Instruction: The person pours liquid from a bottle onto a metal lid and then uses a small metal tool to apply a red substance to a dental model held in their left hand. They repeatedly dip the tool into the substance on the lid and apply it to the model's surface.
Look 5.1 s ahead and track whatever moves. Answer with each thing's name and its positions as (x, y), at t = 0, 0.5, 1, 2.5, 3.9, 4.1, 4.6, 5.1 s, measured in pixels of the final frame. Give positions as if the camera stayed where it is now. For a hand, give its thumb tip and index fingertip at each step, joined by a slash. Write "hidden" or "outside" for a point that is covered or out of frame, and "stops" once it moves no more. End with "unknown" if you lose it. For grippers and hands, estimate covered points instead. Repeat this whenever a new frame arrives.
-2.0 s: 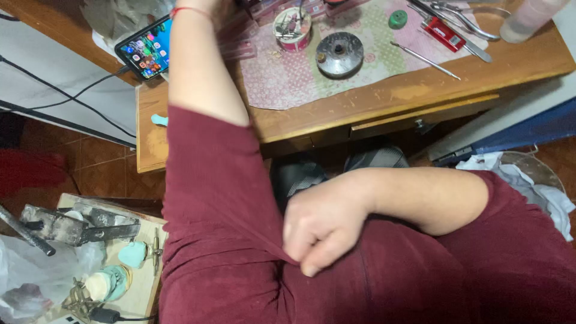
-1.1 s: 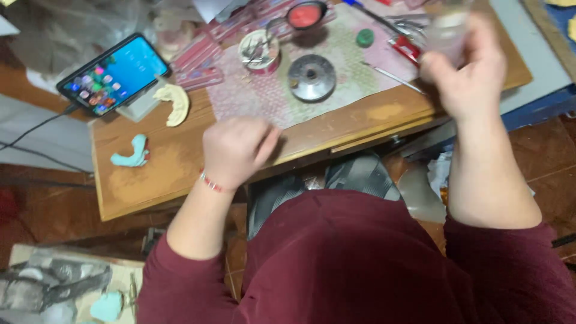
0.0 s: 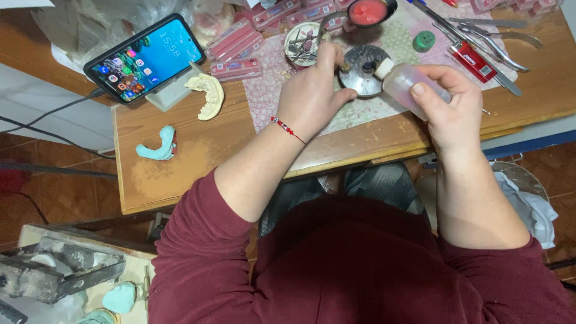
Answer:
left hand: (356, 95)/(335, 56) (358, 100)/(338, 54) (350, 102)/(331, 61) (345, 103)/(331, 78) (346, 108)/(329, 96) (347, 108)/(328, 97) stops
right hand: (415, 88)/(414, 74) (417, 88)/(416, 74) (419, 89)/(415, 78) (422, 90)/(417, 83) stops

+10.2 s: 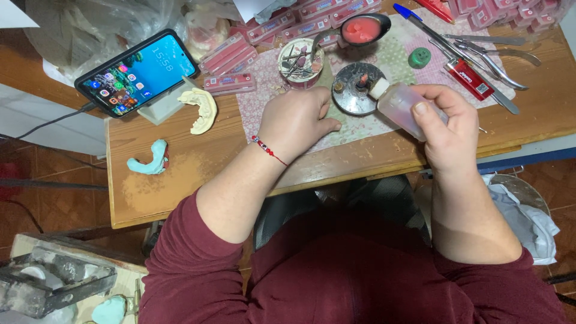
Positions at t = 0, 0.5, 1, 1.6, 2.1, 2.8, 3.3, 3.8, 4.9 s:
translucent plastic bottle with white cap: (405, 109) (405, 109) (405, 109) (406, 109) (405, 109) (406, 109) (406, 108) outside hidden
left hand: (339, 127)/(316, 118) (338, 127)/(316, 118) (339, 128)/(316, 118) (339, 128)/(316, 118) (338, 128)/(316, 119) (339, 127)/(316, 118) (339, 127)/(317, 118) (348, 127)/(322, 120) (282, 154)/(264, 153)
right hand: (417, 106)/(411, 94) (417, 106)/(411, 94) (416, 107)/(410, 94) (417, 106)/(412, 95) (417, 107)/(411, 95) (417, 107)/(411, 94) (419, 105)/(413, 93) outside/(574, 83) unknown

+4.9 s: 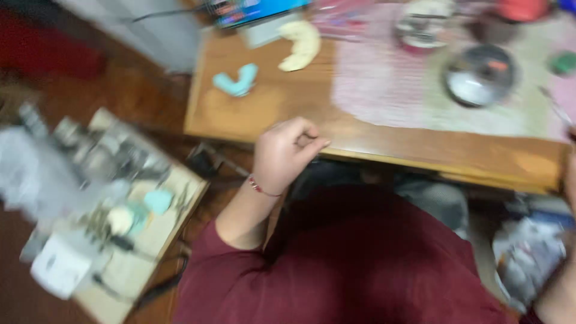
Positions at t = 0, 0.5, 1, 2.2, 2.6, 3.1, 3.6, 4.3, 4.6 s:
teal dental model with red wax: (237, 85) (208, 98) (234, 108) (422, 68) (419, 68) (417, 73) (419, 71) (411, 65) (410, 64)
slim metal wax spatula: (563, 115) (497, 122) (448, 127) (532, 90) (535, 89) (525, 78) (520, 80) (522, 83) (515, 84)
left hand: (324, 141)/(307, 136) (225, 100)/(206, 91) (210, 106)/(232, 89) (411, 97)/(420, 30) (407, 102)/(408, 32) (414, 87)/(415, 43) (417, 80)/(422, 52) (405, 79)/(412, 36) (404, 77)/(410, 34)

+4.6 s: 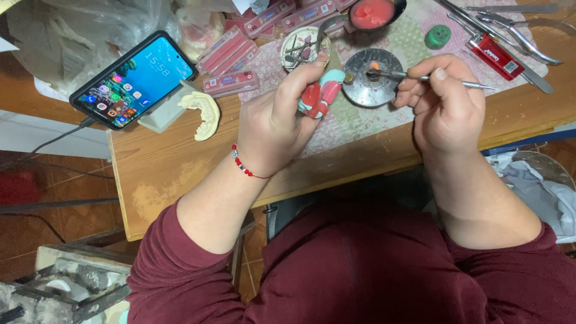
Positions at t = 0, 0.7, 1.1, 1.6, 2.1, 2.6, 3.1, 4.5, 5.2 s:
teal dental model with red wax: (320, 95) (320, 94) (318, 95) (320, 94) (316, 93) (309, 94) (309, 95) (314, 92) (315, 93)
left hand: (326, 99)/(312, 66) (325, 99)/(310, 65) (324, 100)/(307, 70) (324, 98)/(312, 70) (325, 100)/(305, 62) (322, 118)/(290, 56) (325, 114)/(290, 57) (320, 97)/(305, 66) (320, 97)/(307, 65)

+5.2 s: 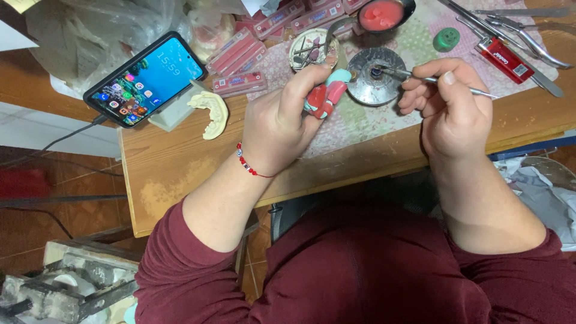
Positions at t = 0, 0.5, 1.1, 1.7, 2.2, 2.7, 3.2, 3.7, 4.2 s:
teal dental model with red wax: (325, 95) (326, 95) (326, 96) (326, 96) (326, 96) (327, 96) (328, 97) (330, 98) (336, 106)
slim metal wax spatula: (436, 82) (436, 81) (436, 82) (436, 80) (437, 81) (437, 81) (436, 81) (437, 80) (408, 120)
left hand: (330, 99)/(318, 67) (330, 98)/(319, 68) (330, 101)/(318, 70) (330, 101)/(320, 70) (330, 101)/(320, 70) (331, 102)/(321, 71) (330, 103)/(320, 72) (333, 103)/(325, 73) (333, 106)/(336, 83)
right hand: (450, 74)/(425, 76) (449, 75)/(424, 76) (449, 75)/(423, 76) (450, 73)/(425, 76) (451, 74)/(425, 76) (451, 75)/(425, 76) (450, 74)/(424, 76) (450, 77)/(426, 76) (415, 129)/(391, 111)

